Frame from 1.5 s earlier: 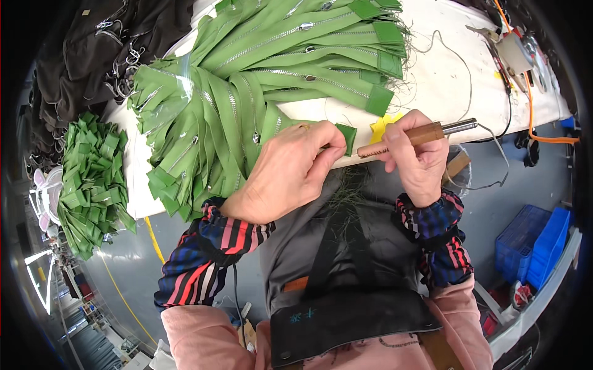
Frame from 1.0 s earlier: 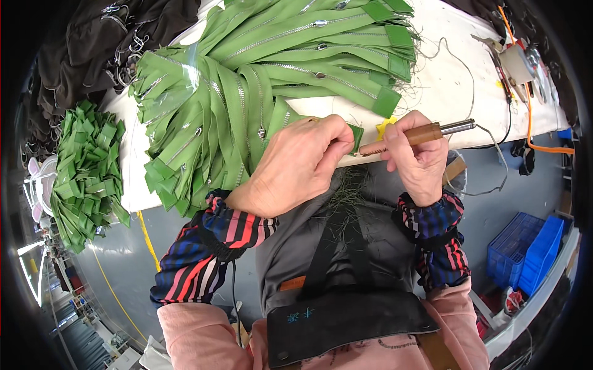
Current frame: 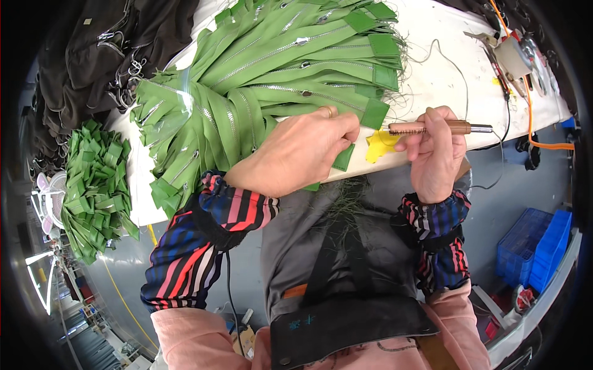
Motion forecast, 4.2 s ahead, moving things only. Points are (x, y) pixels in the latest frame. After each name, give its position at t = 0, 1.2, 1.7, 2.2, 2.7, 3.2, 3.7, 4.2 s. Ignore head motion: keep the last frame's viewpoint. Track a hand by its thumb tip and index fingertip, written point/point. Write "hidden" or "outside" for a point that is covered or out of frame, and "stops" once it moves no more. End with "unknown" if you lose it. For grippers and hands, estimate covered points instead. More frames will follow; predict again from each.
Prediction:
wooden-handled soldering iron: (437, 128) (418, 132) (413, 131) (413, 131) (430, 127) (456, 126) stops
green zipper: (271, 128) (279, 132) (279, 132) (278, 132) (278, 133) (248, 146) hidden hidden
green zipper: (296, 92) (296, 92) (296, 92) (296, 92) (296, 92) (296, 92) (288, 102) (291, 101)
right hand: (433, 110)/(424, 118) (391, 123)/(394, 132) (385, 123)/(389, 134) (384, 123)/(389, 132) (415, 111)/(410, 120) (454, 107)/(445, 117) (450, 109)/(441, 117) (448, 108)/(439, 116)

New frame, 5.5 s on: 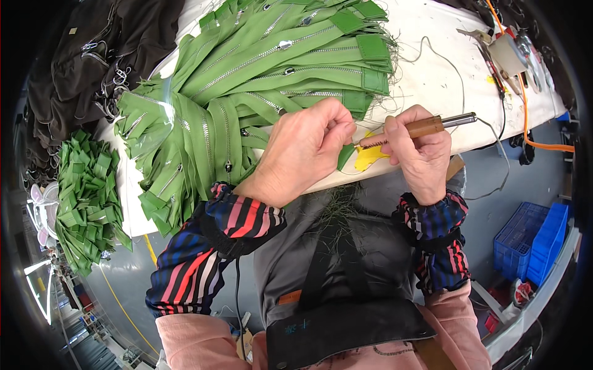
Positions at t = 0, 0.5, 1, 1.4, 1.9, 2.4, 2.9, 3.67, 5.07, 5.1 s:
wooden-handled soldering iron: (415, 129) (435, 125) (410, 146) (403, 145) (426, 138) (438, 133) (442, 127) (438, 127) (409, 135) (409, 135)
green zipper: (274, 108) (278, 108) (276, 108) (277, 108) (277, 107) (265, 117) (267, 113) (271, 114) (282, 105) (281, 106)
left hand: (345, 128)/(341, 128) (340, 189)/(351, 159) (332, 155)/(333, 152) (332, 151)/(331, 150) (322, 194)/(329, 193) (307, 148)/(308, 125) (309, 148)/(312, 120) (315, 193)/(328, 141) (334, 142)/(329, 145) (334, 141)/(330, 146)
right hand: (387, 124)/(388, 130) (418, 109)/(410, 120) (382, 136)/(384, 149) (371, 140)/(377, 149) (412, 124)/(405, 131) (431, 115)/(421, 121) (438, 108)/(426, 116) (432, 110)/(421, 117) (378, 129)/(379, 142) (378, 128)/(380, 141)

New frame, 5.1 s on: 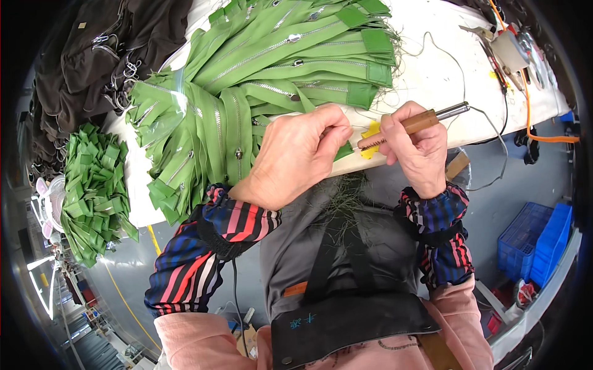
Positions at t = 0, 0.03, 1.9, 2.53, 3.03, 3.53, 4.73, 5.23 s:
wooden-handled soldering iron: (412, 125) (412, 125) (397, 133) (396, 139) (391, 140) hidden (415, 136) (444, 121)
green zipper: (289, 95) (288, 96) (286, 94) (282, 94) (281, 94) (281, 95) (282, 92) (229, 119)
left hand: (339, 131)/(335, 135) (339, 131)/(335, 135) (317, 164)/(317, 160) (319, 153)/(319, 149) (320, 153)/(319, 147) (320, 151)/(319, 148) (315, 156)/(321, 150) (265, 178)/(262, 157)
right hand: (382, 118)/(384, 131) (382, 118)/(384, 131) (391, 116)/(385, 132) (365, 131)/(369, 142) (360, 131)/(367, 142) unknown

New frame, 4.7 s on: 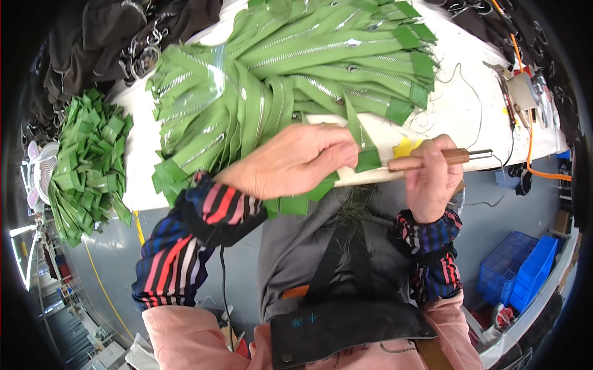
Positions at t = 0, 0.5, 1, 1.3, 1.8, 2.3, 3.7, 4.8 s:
wooden-handled soldering iron: (438, 158) (462, 148) (463, 149) (461, 147) (459, 146) (437, 145) (433, 145) (419, 158)
green zipper: (331, 94) (268, 110) hidden hidden hidden hidden hidden hidden
green zipper: hidden (318, 107) (308, 101) (314, 112) (320, 121) (312, 113) stops
left hand: (348, 163)/(352, 158) (295, 176)/(295, 155) (333, 139)/(348, 105) (338, 159)/(354, 128) (369, 158)/(372, 146) (365, 141)/(360, 139) (358, 141)/(353, 143) (350, 159)/(349, 156)
right hand: (425, 141)/(421, 154) (460, 134)/(456, 140) (464, 137)/(457, 142) (461, 132)/(454, 137) (461, 128)/(453, 136) (421, 129)/(417, 140) (406, 132)/(406, 142) (392, 146)/(395, 159)

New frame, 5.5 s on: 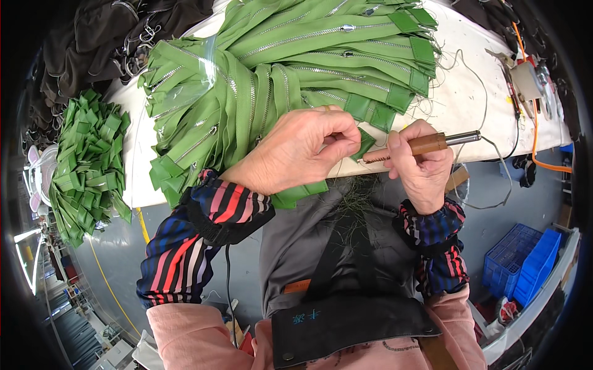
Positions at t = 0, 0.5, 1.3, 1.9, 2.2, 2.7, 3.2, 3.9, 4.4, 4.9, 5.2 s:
wooden-handled soldering iron: (420, 145) (449, 138) (453, 134) (456, 138) (458, 138) (457, 138) (442, 140) (436, 139) (435, 139) (434, 138) (442, 138)
green zipper: (308, 101) (299, 96) (298, 107) (313, 116) (312, 107) (312, 112) (309, 107) (309, 107) (310, 109) (308, 108) (312, 111)
left hand: (350, 148)/(349, 144) (326, 137)/(342, 112) (334, 136)/(337, 127) (368, 157)/(371, 153) (352, 144)/(358, 128) (366, 161)/(371, 154) (363, 141)/(358, 139) (369, 141)/(361, 140) (370, 142)/(362, 141) (367, 141)/(362, 139) (362, 192)/(367, 185)
right hand: (388, 138)/(395, 148) (446, 121)/(435, 128) (453, 116)/(443, 127) (455, 120)/(445, 129) (458, 120)/(447, 129) (457, 121)/(449, 129) (424, 123)/(420, 134) (408, 125)/(409, 139) (408, 125)/(408, 139) (405, 125)/(407, 139) (429, 121)/(422, 129)

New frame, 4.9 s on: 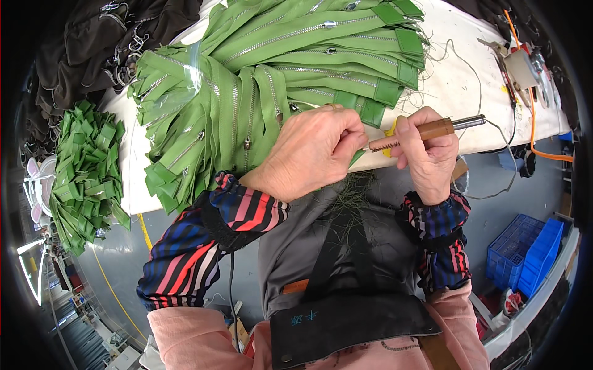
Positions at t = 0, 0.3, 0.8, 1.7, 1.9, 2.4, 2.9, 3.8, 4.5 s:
wooden-handled soldering iron: (426, 131) (435, 131) (443, 135) (416, 136) (417, 136) (416, 135) (447, 128) stops
green zipper: (295, 108) (299, 111) (302, 104) (299, 102) (299, 102) (299, 102) (292, 98) (267, 124) hidden
green zipper: (309, 92) (309, 92) (309, 92) (309, 92) (309, 92) (309, 92) (309, 92) (303, 84) (290, 95)
left hand: (358, 138)/(352, 136) (354, 191)/(358, 183) (348, 149)/(351, 142) (348, 140)/(342, 139) (347, 140)/(343, 137) (346, 140)/(343, 137) (331, 140)/(335, 121) (325, 118)/(331, 87) (315, 137)/(329, 97)
right hand: (396, 119)/(399, 134) (421, 114)/(414, 123) (432, 115)/(424, 124) (386, 127)/(390, 136) (383, 127)/(389, 138) (384, 126)/(390, 137) (446, 110)/(437, 121) stops

